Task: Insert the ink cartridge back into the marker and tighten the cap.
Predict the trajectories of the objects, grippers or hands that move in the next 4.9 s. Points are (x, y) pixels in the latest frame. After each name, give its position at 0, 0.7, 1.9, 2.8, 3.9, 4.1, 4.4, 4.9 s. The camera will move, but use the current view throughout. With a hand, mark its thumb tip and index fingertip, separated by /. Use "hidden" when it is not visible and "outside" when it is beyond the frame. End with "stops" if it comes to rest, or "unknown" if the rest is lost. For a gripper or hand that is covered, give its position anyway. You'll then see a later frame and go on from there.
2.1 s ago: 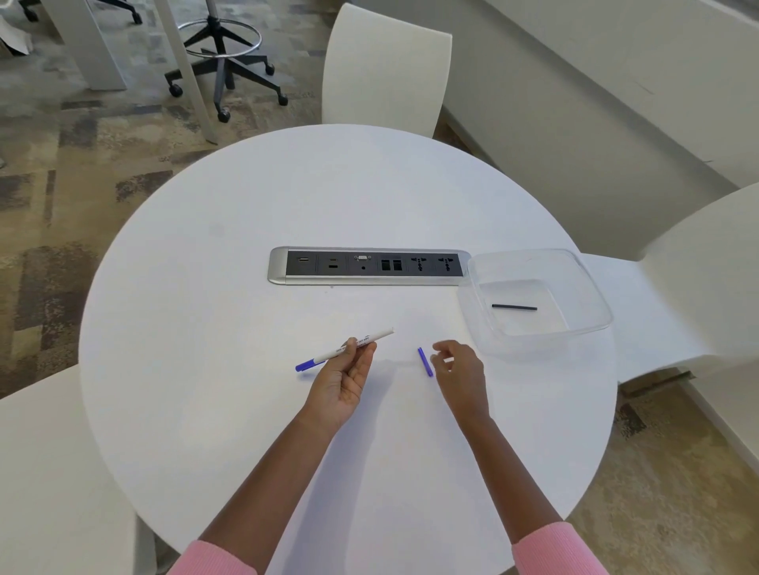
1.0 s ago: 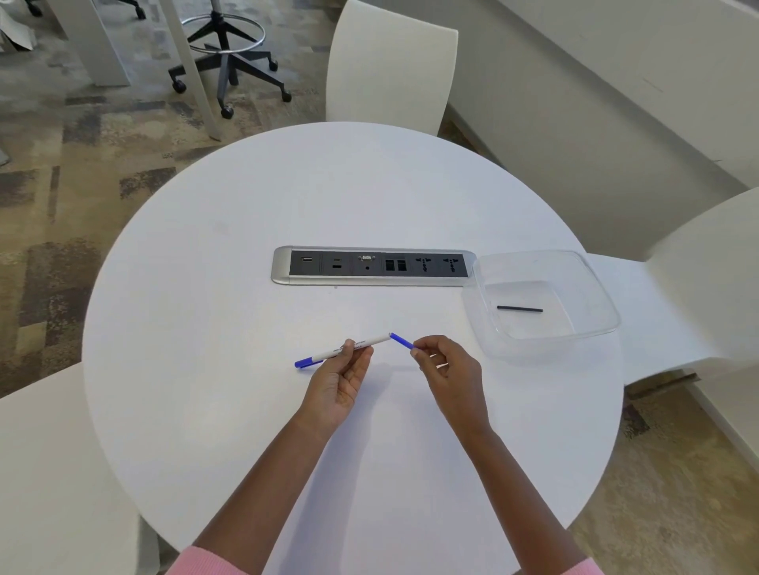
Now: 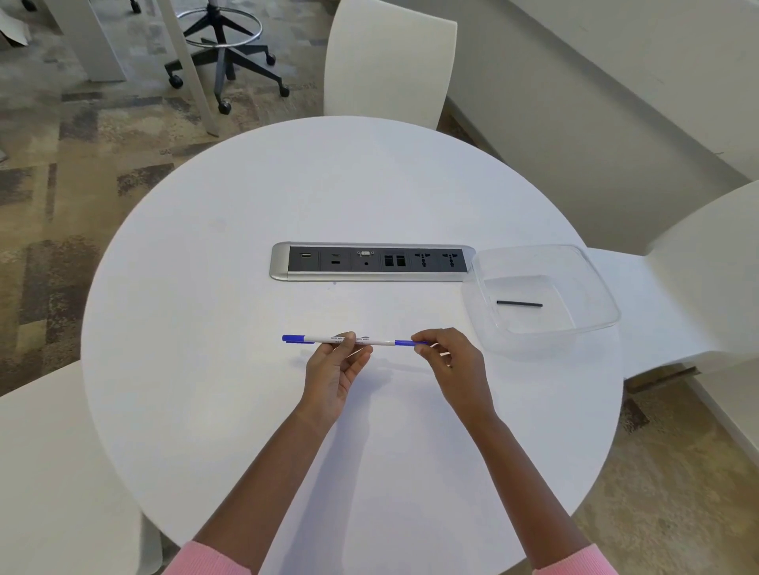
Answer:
blue ink cartridge: (409, 343) (409, 342) (410, 345) (410, 350) (399, 351) (397, 354) (399, 354) (402, 351)
left hand: (352, 335)/(355, 336) (358, 335)/(361, 335) (360, 337)/(363, 338) (358, 340)/(361, 341) (376, 345)/(380, 344) (378, 347)/(384, 348) (378, 346)/(384, 348) (380, 341)/(386, 344)
right hand: (421, 346)/(411, 340) (419, 342)/(412, 340) (417, 340)/(414, 343) (413, 354)/(409, 348) (406, 356)/(400, 351) stops

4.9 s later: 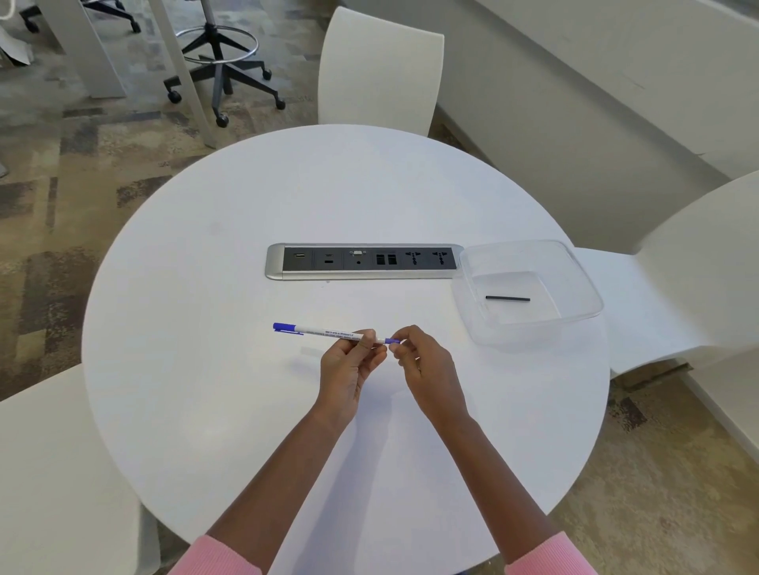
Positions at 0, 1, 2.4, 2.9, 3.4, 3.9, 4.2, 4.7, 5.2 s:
right hand: (395, 343)/(391, 346) (400, 338)/(406, 363) (395, 329)/(404, 350) (393, 331)/(392, 339) (396, 330)/(405, 353) (392, 329)/(388, 335) (398, 331)/(396, 347) (399, 321)/(393, 346) (396, 329)/(394, 339)

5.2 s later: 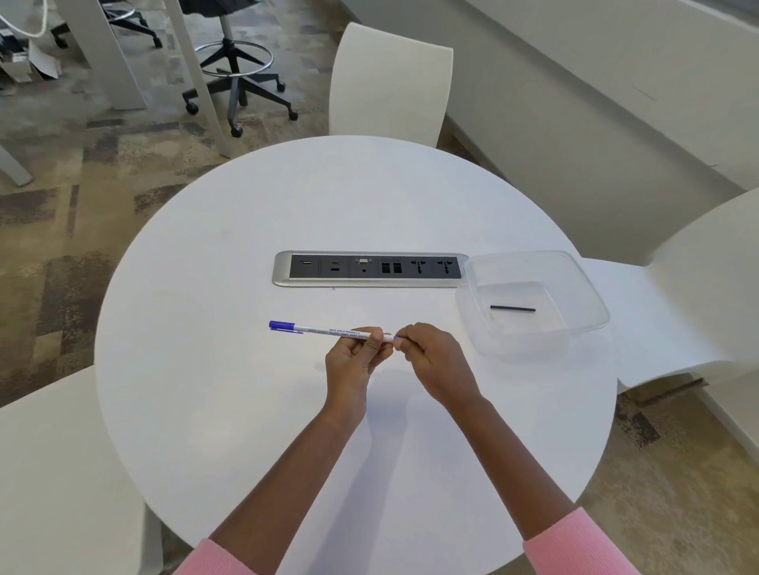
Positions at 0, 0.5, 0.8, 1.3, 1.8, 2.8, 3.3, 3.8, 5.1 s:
right hand: (398, 337)/(396, 347) (397, 342)/(399, 363) (398, 338)/(394, 345) (397, 341)/(396, 361) (403, 327)/(393, 345) (398, 335)/(397, 353) (401, 330)/(400, 331) (408, 335)/(408, 355) (402, 341)/(408, 359)

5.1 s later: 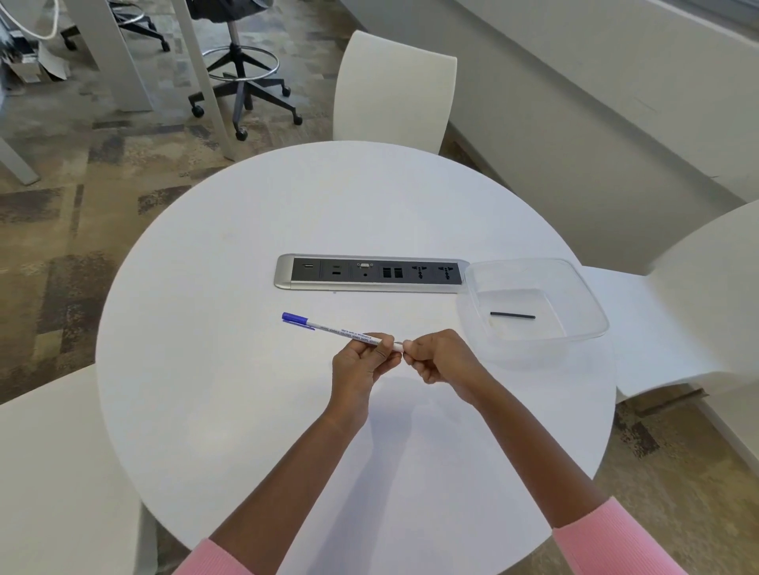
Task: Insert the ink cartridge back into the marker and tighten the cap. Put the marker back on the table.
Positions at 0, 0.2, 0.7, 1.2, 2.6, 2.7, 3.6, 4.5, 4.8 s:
white marker with blue cap: (344, 332) (341, 331) (338, 333) (343, 337) (340, 329) (341, 330) (344, 332) (387, 341) (391, 346)
blue ink cartridge: hidden (402, 343) (400, 341) hidden hidden hidden (401, 358) (396, 398) (395, 395)
left hand: (390, 338)/(394, 340) (383, 331)/(387, 333) (380, 332)/(385, 332) (386, 338)/(392, 338) (383, 335)/(388, 335) (385, 337)/(390, 338) (387, 341)/(391, 348) (398, 369)/(402, 378) (366, 352)/(356, 325)
right hand: (401, 345)/(407, 364) (404, 325)/(398, 359) (400, 344)/(399, 333) (408, 343)/(408, 349) (405, 344)/(408, 352) (404, 344)/(404, 358) (419, 346)/(405, 362) (387, 340)/(384, 333) (391, 340)/(392, 334)

